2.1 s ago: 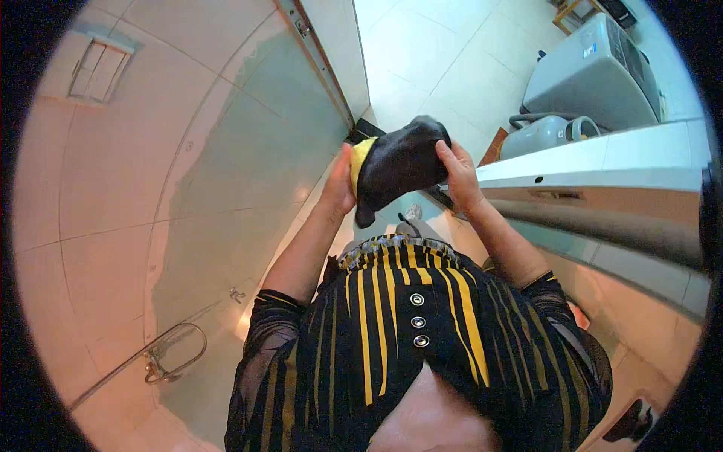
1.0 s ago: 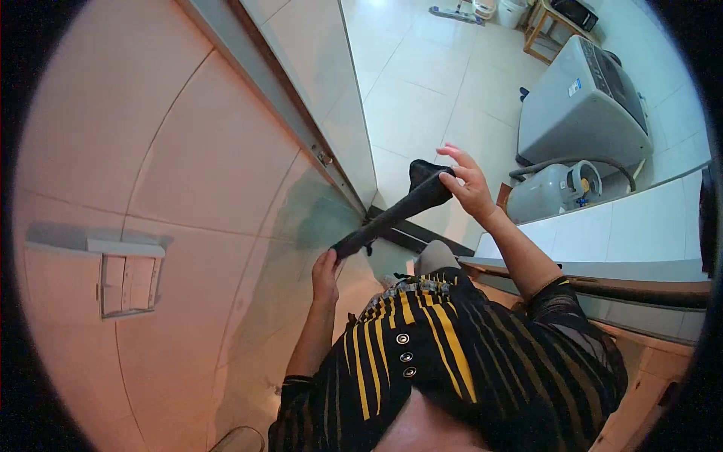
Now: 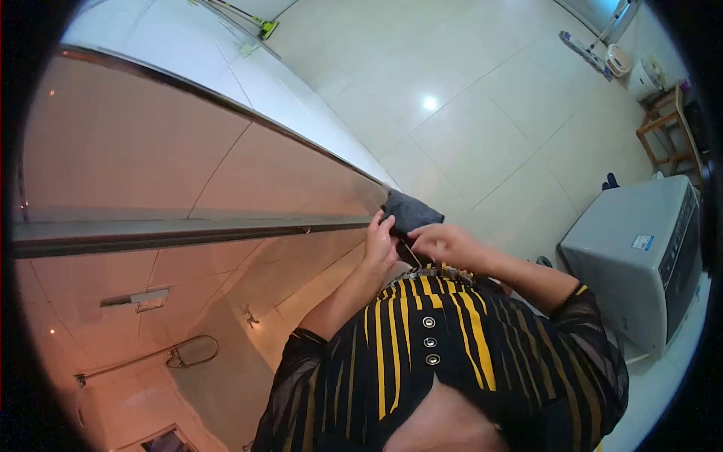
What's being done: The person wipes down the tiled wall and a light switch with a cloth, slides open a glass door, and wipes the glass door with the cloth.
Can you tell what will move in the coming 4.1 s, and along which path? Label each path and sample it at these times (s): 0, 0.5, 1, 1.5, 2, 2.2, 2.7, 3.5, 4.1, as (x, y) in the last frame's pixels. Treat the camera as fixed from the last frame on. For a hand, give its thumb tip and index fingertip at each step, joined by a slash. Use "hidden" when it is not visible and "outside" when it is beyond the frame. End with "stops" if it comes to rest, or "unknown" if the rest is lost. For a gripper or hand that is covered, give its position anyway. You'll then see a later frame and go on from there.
dark gray and yellow cloth: (409, 215) (363, 84) (286, 70) (307, 118) (321, 128) (224, 69) (274, 93) (207, 41) outside
left hand: (394, 216)/(395, 205) (357, 244)/(349, 228) (163, 310)/(144, 313) (160, 301)/(139, 303) (256, 295)/(239, 304) (261, 289)/(242, 298) (240, 289)/(218, 291) unknown
right hand: (423, 259)/(415, 241) (383, 75)/(357, 76) (265, 54)/(263, 49) (295, 93)/(289, 96) (337, 148)/(320, 127) (266, 98)/(224, 96) (289, 112)/(266, 92) (228, 59)/(205, 37) (164, 11)/outside

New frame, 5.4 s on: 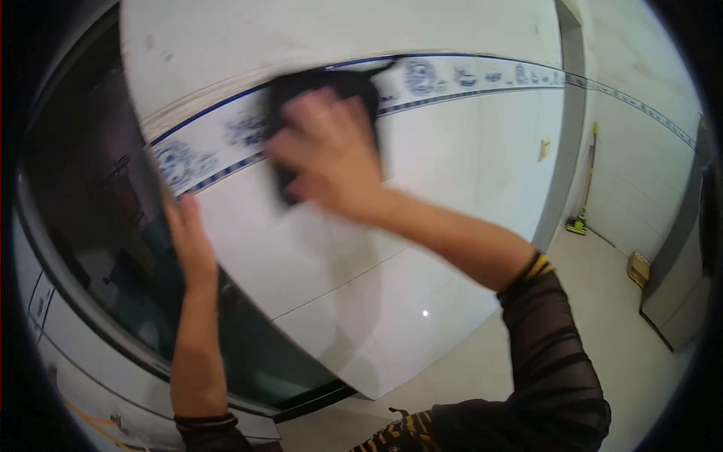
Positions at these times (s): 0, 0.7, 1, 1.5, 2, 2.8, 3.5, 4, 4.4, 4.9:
dark gray and yellow cloth: (323, 127) (494, 99) (429, 230) (483, 197) (484, 112) (557, 105) (563, 83) (552, 166) (553, 140) (553, 145)
left hand: (182, 197)/(173, 177) (140, 233)/(144, 215) (130, 236)/(131, 221) (137, 233)/(141, 218) (139, 233)/(139, 218) (212, 180)/(177, 196) (119, 259)/(117, 261) (112, 274)/(114, 268) (134, 249)/(140, 248) (123, 241)/(125, 242)
right hand: (304, 185)/(280, 145) (472, 109)/(484, 83) (431, 257)/(419, 245) (469, 206)/(482, 181) (467, 108)/(477, 78) (550, 104)/(555, 94) (557, 80)/(562, 71) (551, 161)/(555, 154) (551, 140)/(552, 134) (551, 144)/(551, 139)

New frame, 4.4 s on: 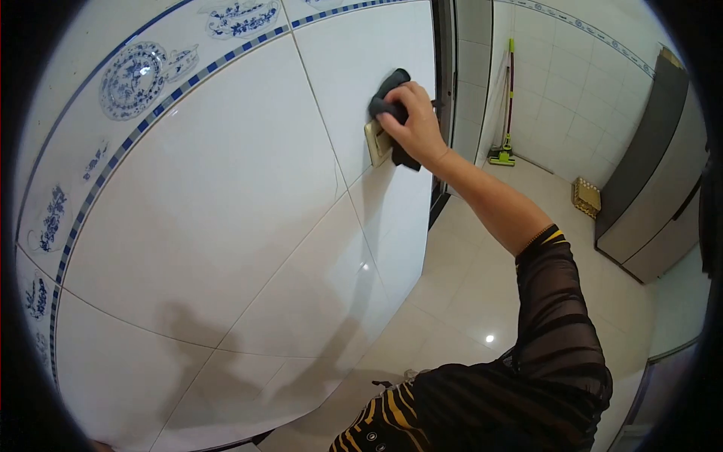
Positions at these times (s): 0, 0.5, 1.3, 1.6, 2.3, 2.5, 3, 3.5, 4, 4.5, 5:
dark gray and yellow cloth: (393, 113) (389, 129) (390, 120) (360, 168) (396, 143) (415, 127) (396, 107) (398, 103) (418, 34) (425, 104) (424, 146)
right hand: (387, 114)/(390, 101) (383, 127)/(382, 116) (388, 124)/(387, 110) (362, 164)/(357, 152) (394, 141)/(390, 129) (408, 121)/(410, 110) (397, 116)/(397, 104) (398, 120)/(397, 106) outside (420, 95)/(430, 74) (421, 137)/(429, 118)

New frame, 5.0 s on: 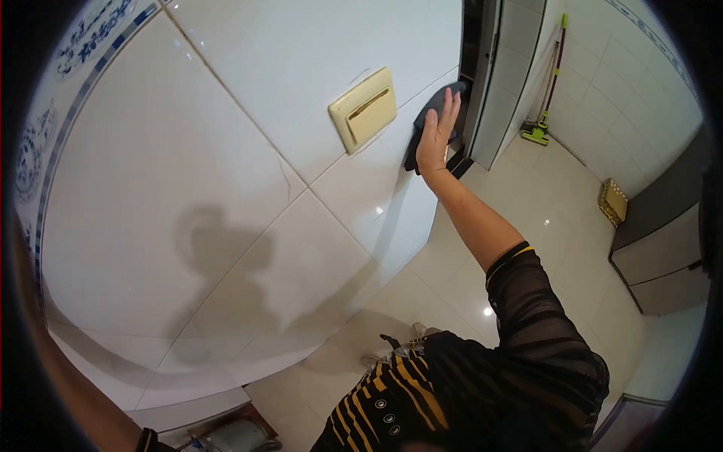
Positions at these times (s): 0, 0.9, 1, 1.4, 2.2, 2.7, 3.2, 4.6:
dark gray and yellow cloth: (430, 124) (364, 187) (405, 158) (394, 217) (435, 107) (391, 139) (325, 194) (180, 326)
right hand: (428, 112)/(444, 90) (346, 209)/(341, 187) (402, 155)/(414, 130) (413, 196)/(410, 194) (451, 100)/(455, 92) unknown

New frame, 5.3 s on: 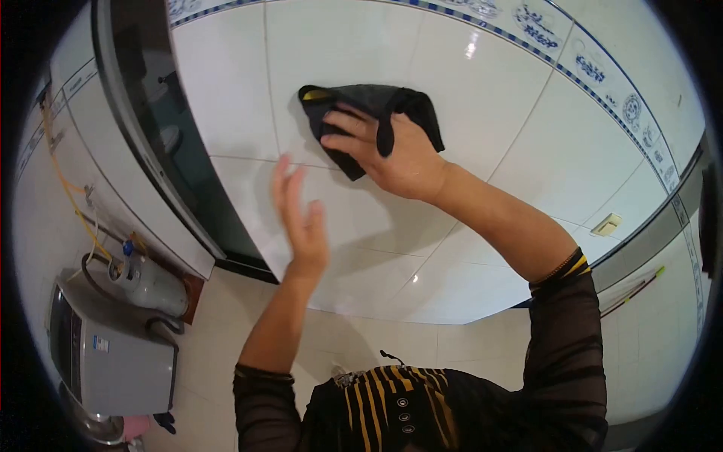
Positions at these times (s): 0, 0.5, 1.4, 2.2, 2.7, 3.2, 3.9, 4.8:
dark gray and yellow cloth: (371, 122) (376, 120) (304, 142) (273, 81) (280, 120) (293, 154) (262, 220) (250, 180)
left hand: (313, 198)/(300, 163) (415, 136)/(383, 106) (327, 146)/(294, 115) (295, 90)/(281, 62) (294, 123)/(280, 92) (312, 157)/(294, 128) (247, 214)/(234, 213) (244, 179)/(225, 175)
right hand: (363, 152)/(332, 138) (575, 398)/(559, 398) (565, 333)/(555, 331) (539, 87)/(519, 61) (545, 90)/(521, 62) (541, 85)/(517, 59) (510, 74)/(509, 48) (508, 82)/(501, 51)

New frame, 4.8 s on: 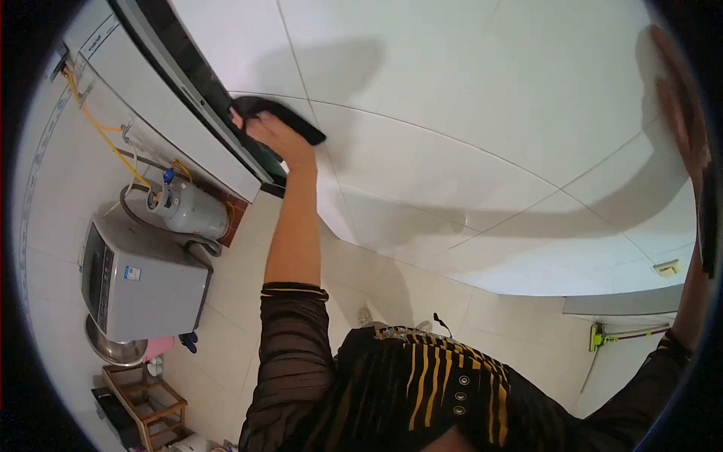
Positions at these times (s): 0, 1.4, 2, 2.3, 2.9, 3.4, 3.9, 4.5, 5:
dark gray and yellow cloth: (278, 116) (447, 163) (410, 151) (488, 178) (462, 171) (431, 148) (305, 124) (324, 125) (327, 123)
left hand: (270, 116)/(249, 110) (482, 182)/(480, 160) (443, 164)/(432, 137) (519, 196)/(518, 173) (495, 184)/(487, 158) (469, 173)/(473, 153) (336, 129)/(321, 108) (356, 133)/(346, 113) (359, 136)/(351, 113)

